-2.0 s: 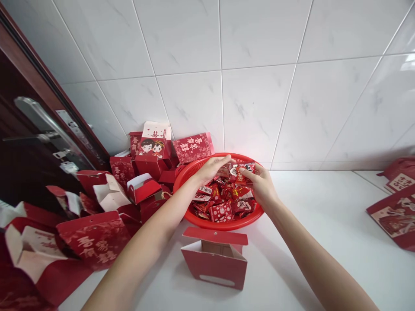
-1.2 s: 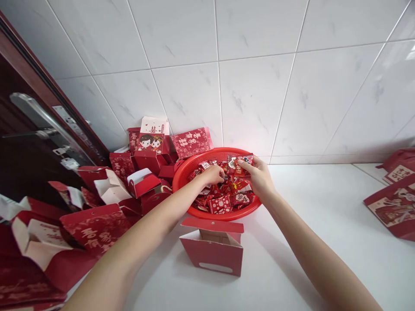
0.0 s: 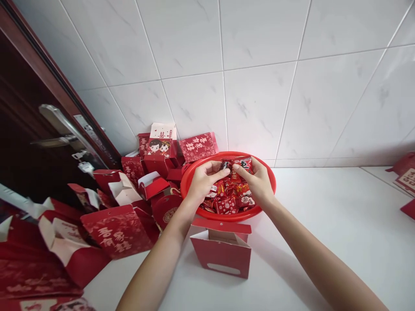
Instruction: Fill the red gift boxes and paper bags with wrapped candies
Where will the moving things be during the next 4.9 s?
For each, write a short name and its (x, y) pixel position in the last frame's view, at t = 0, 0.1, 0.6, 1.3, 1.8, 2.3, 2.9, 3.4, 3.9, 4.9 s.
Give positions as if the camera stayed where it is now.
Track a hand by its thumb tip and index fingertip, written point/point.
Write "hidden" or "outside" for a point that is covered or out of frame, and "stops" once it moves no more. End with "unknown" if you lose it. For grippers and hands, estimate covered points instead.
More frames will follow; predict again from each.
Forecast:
red gift box with clear window: (222, 251) (222, 251) (222, 251) (222, 251) (227, 260) (227, 263) (230, 258) (228, 258) (225, 260) (223, 265)
bunch of red wrapped candy packets: (237, 167) (235, 167) (238, 169) (232, 215) (230, 208) (224, 230) (237, 241) (234, 233) (232, 212) hidden
left hand: (233, 170)/(226, 166) (231, 172)/(222, 166) (236, 178)/(225, 161) (210, 233)/(208, 256) (204, 224)/(199, 231) (211, 248)/(219, 232) (204, 247)/(226, 224) (200, 247)/(224, 224) (205, 250)/(225, 226) (203, 248)/(231, 226)
right hand: (234, 163)/(236, 162) (231, 165)/(234, 162) (233, 165)/(236, 163) (221, 206)/(222, 196) (219, 207)/(219, 197) (221, 221)/(211, 227) (238, 226)/(237, 242) (225, 237)/(235, 244) (225, 212)/(220, 220) (223, 243)/(214, 260)

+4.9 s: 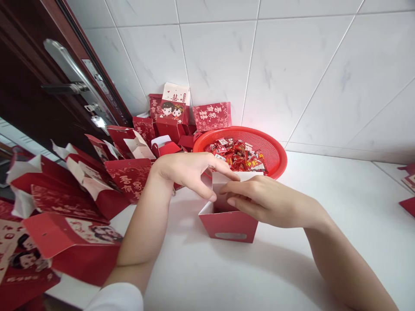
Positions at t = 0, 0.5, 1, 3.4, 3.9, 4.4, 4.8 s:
red gift box with clear window: (231, 216) (237, 212) (244, 216) (247, 234) (247, 227) (254, 228) (269, 231)
bunch of red wrapped candy packets: hidden hidden (244, 233) (246, 240) (246, 240) (252, 236) (261, 236)
left hand: (217, 199)/(243, 187) (227, 182)/(242, 175) (241, 185)/(242, 183) (242, 194)/(253, 189) (247, 190)/(248, 187) (242, 191)/(261, 169) (253, 184)/(257, 184)
right hand: (235, 199)/(225, 210) (229, 202)/(247, 210) (233, 199)/(246, 204) unknown

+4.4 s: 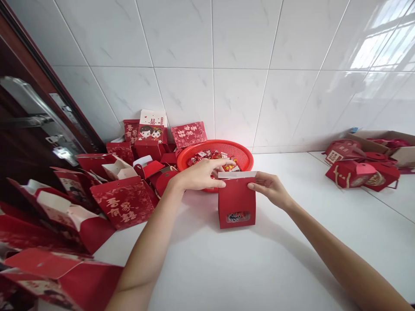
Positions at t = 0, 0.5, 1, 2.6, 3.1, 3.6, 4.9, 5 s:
red gift box with clear window: (237, 202) (244, 203) (245, 206) hidden hidden (333, 168) stops
red gift box with wedding couple picture: (65, 282) (65, 282) (65, 282) (65, 282) (59, 279) (165, 203) (228, 207) (228, 207)
left hand: (225, 185)/(235, 167) (232, 178)/(235, 178) (233, 182)/(239, 181) (188, 150)/(192, 143) (228, 306)/(251, 266) unknown
right hand: (248, 184)/(243, 180) (256, 181)/(253, 175) (257, 180)/(254, 181) (242, 203)/(234, 196) outside/(25, 272) (174, 178)/(169, 178) (231, 176)/(231, 177) (232, 183)/(229, 179)

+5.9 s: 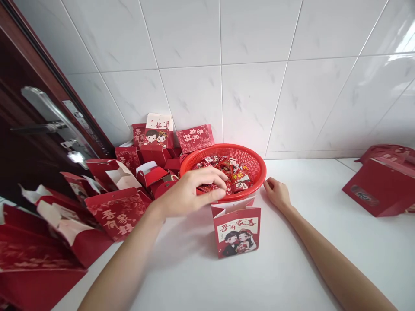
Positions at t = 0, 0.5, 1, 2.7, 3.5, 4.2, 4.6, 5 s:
left hand: (226, 192)/(224, 195) (219, 173)/(224, 172) (224, 185)/(227, 181) unknown

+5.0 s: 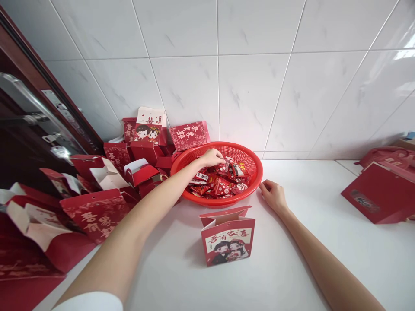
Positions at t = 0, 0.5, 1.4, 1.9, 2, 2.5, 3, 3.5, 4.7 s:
left hand: (225, 163)/(219, 164) (222, 165)/(221, 168) (223, 166)/(222, 168) (206, 196)/(215, 181) (206, 198)/(217, 178) (207, 195)/(216, 177) (216, 194)/(216, 182) (226, 181)/(219, 175) (215, 165)/(222, 162)

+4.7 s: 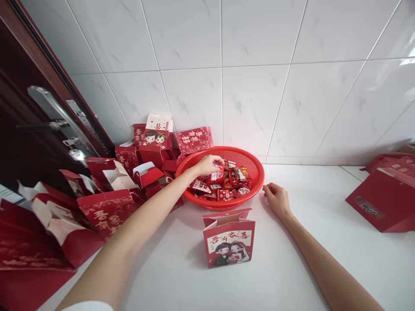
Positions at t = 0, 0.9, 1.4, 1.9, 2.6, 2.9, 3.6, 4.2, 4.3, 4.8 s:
red and yellow wrapped candy: hidden hidden hidden (235, 172) (234, 159) (235, 155) stops
left hand: (218, 169)/(224, 166) (230, 184)/(230, 175) (229, 181)/(228, 179) (231, 179)/(230, 178) (235, 163)/(229, 165) (232, 146)/(230, 157) (229, 189)/(228, 185) (228, 186)/(225, 186) (226, 188)/(226, 187) (225, 194)/(224, 190)
right hand: (263, 184)/(264, 193) (239, 159)/(238, 158) (241, 157)/(240, 157) (242, 157)/(240, 157) (236, 164)/(237, 154) (235, 156)/(236, 156) (239, 152)/(241, 156) stops

